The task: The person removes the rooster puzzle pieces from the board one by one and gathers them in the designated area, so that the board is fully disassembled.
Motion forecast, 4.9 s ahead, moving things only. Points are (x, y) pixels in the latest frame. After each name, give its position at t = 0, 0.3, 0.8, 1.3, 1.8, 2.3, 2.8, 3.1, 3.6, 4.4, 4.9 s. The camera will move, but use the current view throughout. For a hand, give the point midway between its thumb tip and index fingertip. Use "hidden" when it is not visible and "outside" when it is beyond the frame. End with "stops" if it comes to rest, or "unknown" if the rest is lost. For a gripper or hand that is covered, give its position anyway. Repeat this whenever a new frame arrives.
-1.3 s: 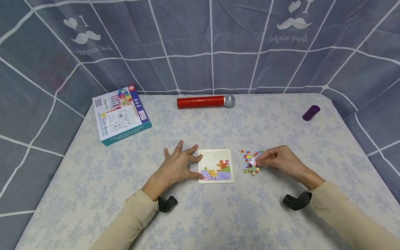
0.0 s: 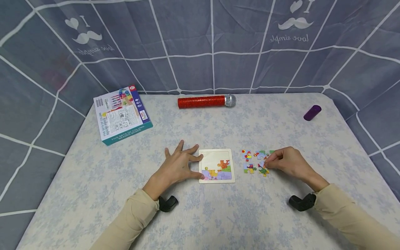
orange and green puzzle piece: (224, 165) (224, 165) (224, 165) (224, 165) (224, 165) (227, 164) (253, 166) (271, 169) (278, 169) stops
right hand: (264, 165) (255, 159) (227, 161) (226, 165) (226, 164) (231, 162) (257, 164) (274, 165) (279, 165) (278, 164) (241, 161)

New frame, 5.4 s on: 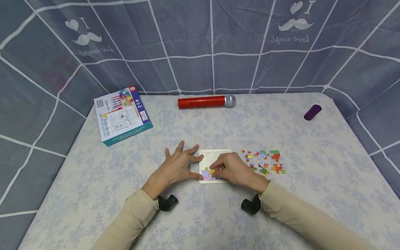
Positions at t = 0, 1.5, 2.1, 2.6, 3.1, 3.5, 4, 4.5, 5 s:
purple corner puzzle piece with pink marks: (206, 174) (221, 180) (250, 185) stops
right hand: (209, 171) (222, 177) (252, 182) (252, 182) (252, 182) (247, 177) (223, 173) (218, 175) (219, 174)

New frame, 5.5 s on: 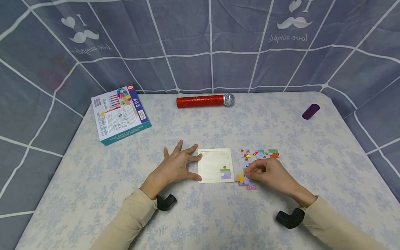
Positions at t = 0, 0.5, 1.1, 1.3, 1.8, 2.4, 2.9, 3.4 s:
yellow and purple puzzle piece: (242, 179) (264, 183) stops
purple corner puzzle piece with green stripe: (226, 174) (226, 174) (226, 174) (226, 174) (226, 174) (225, 174) (226, 175) (252, 177)
right hand: (245, 176) (265, 178) (266, 179) (266, 179) (247, 172) (224, 169) (224, 170) (249, 170)

